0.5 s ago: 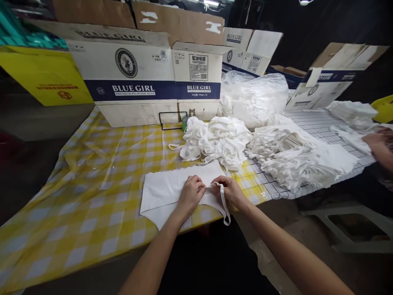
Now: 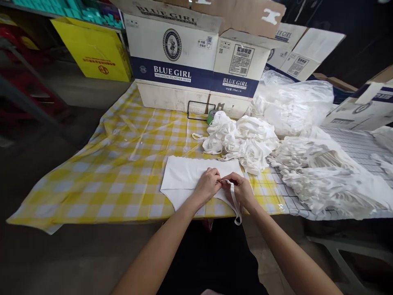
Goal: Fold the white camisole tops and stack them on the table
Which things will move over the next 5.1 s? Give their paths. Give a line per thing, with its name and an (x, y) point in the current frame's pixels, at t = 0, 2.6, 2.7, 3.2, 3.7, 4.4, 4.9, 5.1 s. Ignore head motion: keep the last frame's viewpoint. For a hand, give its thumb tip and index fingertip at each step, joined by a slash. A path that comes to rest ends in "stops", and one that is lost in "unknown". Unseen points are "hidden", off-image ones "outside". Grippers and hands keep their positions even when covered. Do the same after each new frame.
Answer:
white camisole top: (200, 185) (198, 201) (194, 204) (196, 202) (198, 192) (200, 192) (200, 187) (200, 186)
left hand: (223, 182)/(224, 185) (176, 211)/(191, 195) (190, 255)/(213, 235) (204, 261)/(213, 255) (197, 240)/(200, 253) (187, 191)/(189, 192) (188, 186)/(187, 188) (188, 186)/(187, 188)
right hand: (227, 183)/(223, 182) outside outside/(210, 289) (220, 243)/(209, 237) (206, 231)/(202, 226) (194, 193)/(196, 193) (189, 183)/(187, 185) (190, 183)/(187, 185)

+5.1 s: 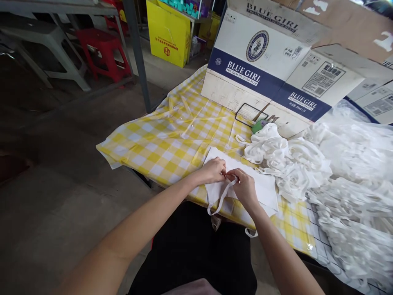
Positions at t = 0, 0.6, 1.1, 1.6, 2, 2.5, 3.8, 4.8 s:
white camisole top: (241, 184) (242, 185) (236, 184) (233, 182) (236, 184) (297, 120) (217, 188) (180, 167)
left hand: (227, 178)/(225, 179) (219, 179)/(226, 182) (214, 150)/(208, 149) (213, 152)/(212, 151) (220, 156)/(217, 153) (243, 83)/(233, 78) unknown
right hand: (232, 176)/(227, 177) (227, 207)/(220, 203) (284, 201)/(280, 199) (275, 184)/(274, 186) (277, 184)/(275, 184) (381, 149)/(369, 144) (326, 186)/(313, 190) (193, 125)/(192, 124)

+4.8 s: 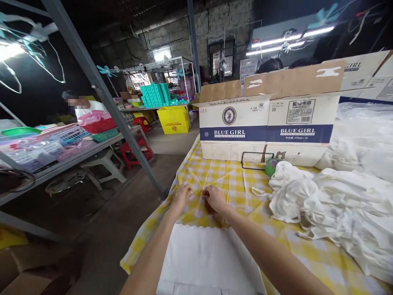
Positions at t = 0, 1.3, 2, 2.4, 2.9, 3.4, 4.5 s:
white camisole top: (206, 264) (206, 264) (204, 270) (201, 235) (202, 222) stops
left hand: (189, 192)/(192, 190) (148, 242)/(146, 244) (164, 235)/(160, 241) (164, 210)/(162, 213) (171, 198)/(172, 195) (174, 197)/(176, 193) (171, 200)/(169, 201)
right hand: (206, 196)/(205, 196) outside (247, 239)/(244, 237) (241, 218)/(242, 219) (237, 206)/(235, 199) (239, 205)/(237, 198) (240, 204)/(238, 196)

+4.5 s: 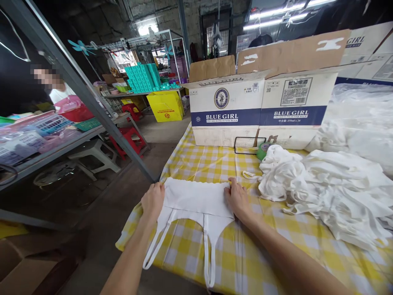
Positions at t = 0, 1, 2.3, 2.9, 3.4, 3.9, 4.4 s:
white camisole top: (194, 204) (195, 204) (191, 193) stops
white camisole top: hidden hidden (354, 179) outside hidden hidden hidden
left hand: (162, 187)/(160, 189) (169, 185)/(164, 188) (209, 220)/(211, 202) (337, 248)/(312, 200) (384, 283)/(374, 239) outside outside/(381, 160)
right hand: (230, 188)/(229, 181) (232, 189)/(230, 181) (353, 175)/(359, 162) unknown

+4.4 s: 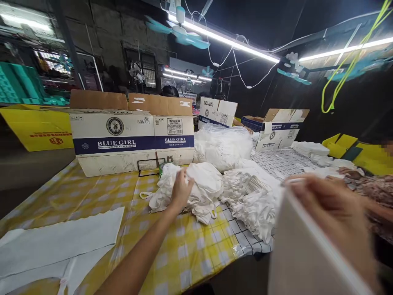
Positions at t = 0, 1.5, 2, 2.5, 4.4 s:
white camisole top: hidden (146, 260) outside (155, 253) outside
left hand: (194, 178)/(190, 169) (158, 252)/(160, 255) (172, 232)/(172, 240) (152, 251)/(155, 253) outside

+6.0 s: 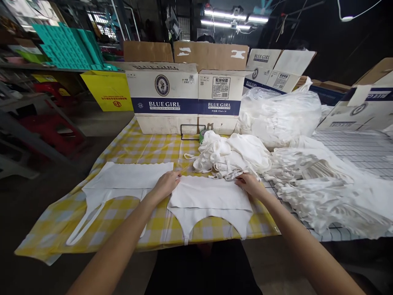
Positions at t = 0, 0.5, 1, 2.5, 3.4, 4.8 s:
left hand: (180, 180)/(183, 178) (180, 184)/(182, 182) (176, 187)/(180, 179) (177, 185)/(184, 179) (170, 207)/(174, 197) (237, 219)/(246, 206)
right hand: (238, 181)/(236, 180) (243, 184)/(244, 184) (243, 183)/(243, 182) (244, 187)/(245, 192) (241, 205)/(238, 191) (241, 249)/(244, 237)

